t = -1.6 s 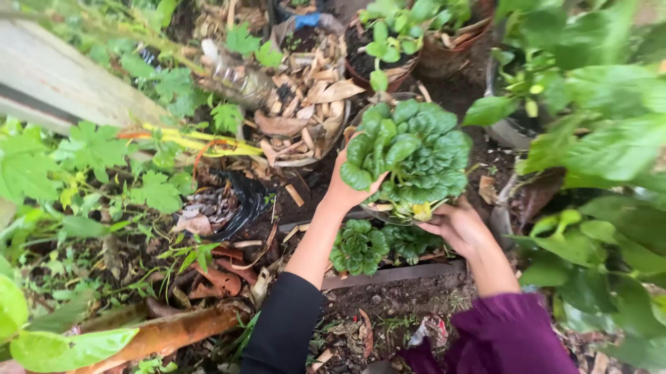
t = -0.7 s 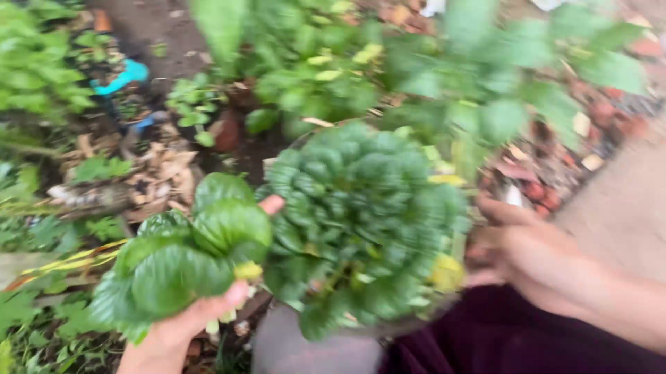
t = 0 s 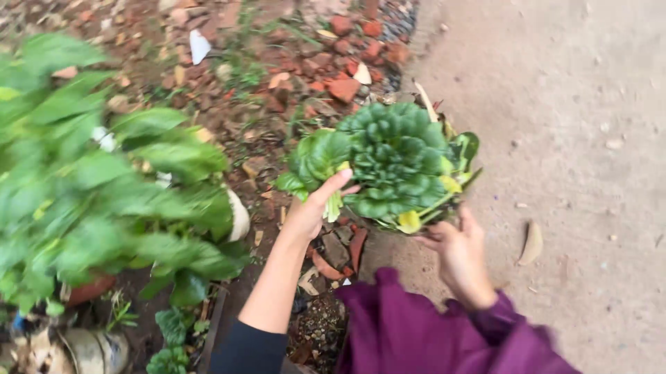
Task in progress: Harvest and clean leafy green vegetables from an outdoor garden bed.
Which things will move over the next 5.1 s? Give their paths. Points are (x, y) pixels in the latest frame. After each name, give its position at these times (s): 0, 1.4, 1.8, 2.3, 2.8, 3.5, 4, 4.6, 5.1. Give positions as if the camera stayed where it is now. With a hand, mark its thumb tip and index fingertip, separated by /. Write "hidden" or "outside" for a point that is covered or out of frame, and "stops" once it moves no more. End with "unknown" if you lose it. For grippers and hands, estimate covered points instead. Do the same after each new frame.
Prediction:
pot with dark green rosette vegetable: (404, 166) (421, 159) (417, 159) (418, 152) (424, 149) (419, 148) (419, 147) (418, 148) (410, 138)
bunch of green leaves with pale stems: (317, 166) (376, 179) (371, 182) (375, 174) (376, 173) (370, 170) (371, 170) (361, 169) (350, 162)
left hand: (349, 177)/(351, 160) (394, 183)/(394, 153) (388, 195)/(390, 167) (393, 181)/(396, 151) (394, 178)/(398, 149) (387, 184)/(386, 156) (386, 178)/(392, 149) (379, 183)/(375, 157) (370, 180)/(360, 160)
right hand: (434, 226)/(438, 195) (432, 184)/(425, 180) (426, 170)/(427, 165) (421, 163)/(419, 155) (418, 159)/(419, 151) (415, 163)/(422, 156) (412, 155)/(417, 148) (413, 168)/(421, 153) (419, 148)/(416, 142)

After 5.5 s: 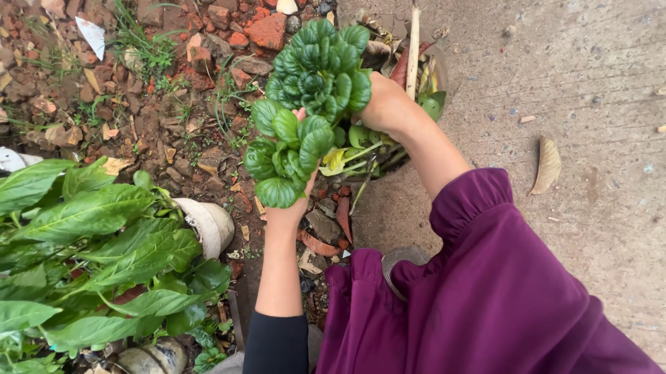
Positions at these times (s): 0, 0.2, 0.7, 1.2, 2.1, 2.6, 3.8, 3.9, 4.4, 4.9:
pot with dark green rosette vegetable: (347, 89) (349, 92) (346, 106) (349, 96) (344, 99) (343, 109) (338, 115) (335, 121) (340, 126) (342, 110)
bunch of green leaves with pale stems: (288, 152) (284, 168) (261, 183) (275, 167) (271, 171) (271, 172) (276, 173) (279, 174) (286, 172) (281, 164)
left hand: (321, 152)/(300, 114) (335, 168)/(310, 127) (287, 169)/(272, 164) (299, 161)/(290, 154) (295, 166)/(290, 160) (297, 171)/(291, 164) (298, 172)/(296, 165) (302, 169)/(299, 158) (311, 171)/(298, 157) (306, 163)/(295, 153)
right hand: (338, 101)/(333, 97) (335, 102)/(333, 90) (353, 81)/(346, 86) (346, 89)/(340, 85) (353, 104)/(349, 90) (334, 91)/(331, 89) (341, 79)/(338, 76) (348, 76)/(346, 75) (354, 101)/(348, 80) (351, 114)/(345, 78)

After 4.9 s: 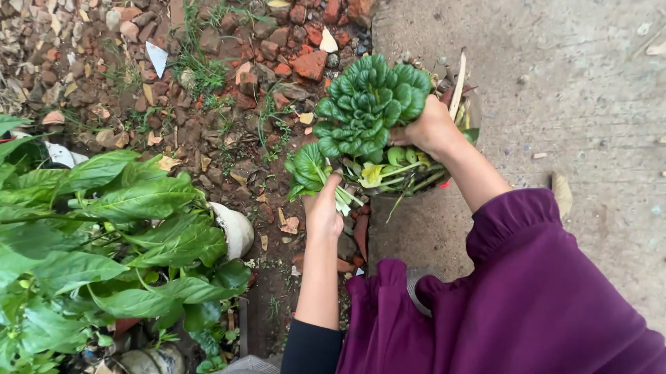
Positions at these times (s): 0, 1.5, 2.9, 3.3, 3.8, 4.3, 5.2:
pot with dark green rosette vegetable: (388, 123) (359, 142) (454, 165) (454, 165) (454, 165) (454, 165) (401, 114)
bunch of green leaves with pale stems: (315, 175) (308, 187) (343, 153) (347, 134) (287, 146) (301, 186) (327, 173)
round green leaf with stalk: (408, 83) (431, 111) (421, 121) (398, 109) hidden hidden hidden
left hand: (338, 175)/(328, 167) (336, 182)/(322, 174) (377, 145)/(380, 128) (397, 142)/(380, 118) (311, 137)/(302, 126) (323, 182)/(317, 174) (354, 168)/(342, 159)
right hand: (385, 134)/(384, 104) (397, 142)/(393, 136) (398, 158)/(385, 132) (396, 147)/(386, 144) (329, 167)/(319, 140) (312, 177)/(306, 157) (433, 177)/(425, 158)

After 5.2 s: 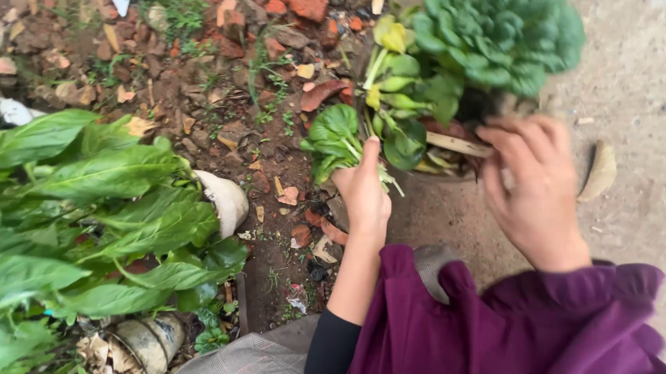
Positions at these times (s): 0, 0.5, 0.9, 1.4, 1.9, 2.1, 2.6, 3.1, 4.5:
pot with dark green rosette vegetable: (463, 73) (468, 59) (460, 71) (442, 62) (430, 56) (423, 69) (418, 75) (414, 80) (409, 81)
bunch of green leaves with pale stems: (339, 145) (334, 149) (335, 152) (333, 153) (331, 154) (327, 155) (327, 135) (358, 154) (347, 143)
left hand: (373, 141)/(357, 128) (363, 145)/(357, 136) (363, 145)/(354, 135) (359, 147)/(352, 137) (357, 146)/(350, 136) (355, 146)/(343, 136) (387, 126)/(375, 149) (374, 130)/(349, 103) (356, 127)/(356, 106)
right hand: (487, 159)/(480, 134) (393, 150)/(418, 136) (495, 99)/(494, 107) (479, 52)/(467, 46) (455, 62)/(442, 58) (448, 62)/(460, 52) (426, 71)/(438, 60) (413, 77)/(417, 63) (407, 71)/(418, 71)

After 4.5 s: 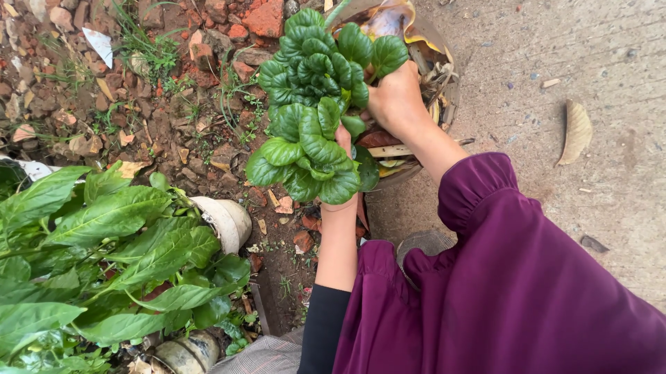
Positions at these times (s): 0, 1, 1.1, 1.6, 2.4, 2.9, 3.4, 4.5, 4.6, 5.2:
pot with dark green rosette vegetable: (349, 88) (330, 99) (327, 98) (331, 92) (342, 87) (345, 87) (344, 87) (336, 120) stops
bunch of green leaves with pale stems: (307, 156) (287, 175) (287, 174) (297, 160) (301, 156) (300, 143) (296, 140) (253, 202) (248, 206) (235, 220)
small sprig of green leaves with stalks: (383, 57) (341, 67) (337, 65) (375, 74) (388, 70) (467, 52) (484, 8) (470, 88) (471, 83) outside
left hand: (314, 138)/(306, 121) (317, 146)/(295, 131) (316, 145)/(292, 131) (322, 134)/(301, 118) (294, 150)/(294, 122) (293, 144)/(294, 118) (328, 127)/(296, 115) (292, 192)/(273, 171) (283, 196)/(262, 178) (261, 226)/(247, 193)
right hand: (346, 79)/(358, 75) (333, 105)/(338, 83) (330, 106)/(335, 77) (347, 94)/(357, 99) (366, 92)/(367, 89) (394, 76)/(400, 69) (418, 55)/(405, 68) (446, 104)/(449, 104) (446, 100)/(449, 104) (551, 97)/(533, 84)

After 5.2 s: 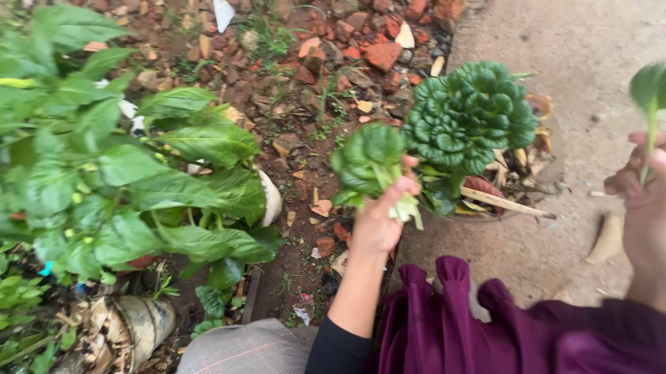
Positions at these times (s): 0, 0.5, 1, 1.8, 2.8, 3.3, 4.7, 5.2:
pot with dark green rosette vegetable: (473, 133) (473, 133) (473, 133) (480, 132) (488, 131) (488, 131) (482, 138) (482, 135)
bunch of green leaves with pale stems: (373, 169) (420, 175) (414, 180) (384, 187) (385, 184) (387, 183) (385, 189) (384, 188)
small sprig of green leaves with stalks: (649, 96) (481, 165) hidden hidden hidden hidden hidden hidden
left hand: (400, 181)/(391, 153) (459, 223)/(458, 185) (453, 189)/(456, 182) (417, 190)/(395, 180) (418, 185)/(395, 171) (418, 184)/(401, 173) (408, 189)/(402, 183) (410, 191)/(403, 184)
right hand: (652, 175)/(638, 162) (472, 218)/(488, 190) (480, 245)/(492, 223) (525, 183)/(539, 176) (505, 172)/(510, 150) (494, 180)/(512, 184) (511, 211)/(467, 192) (481, 196)/(475, 176)

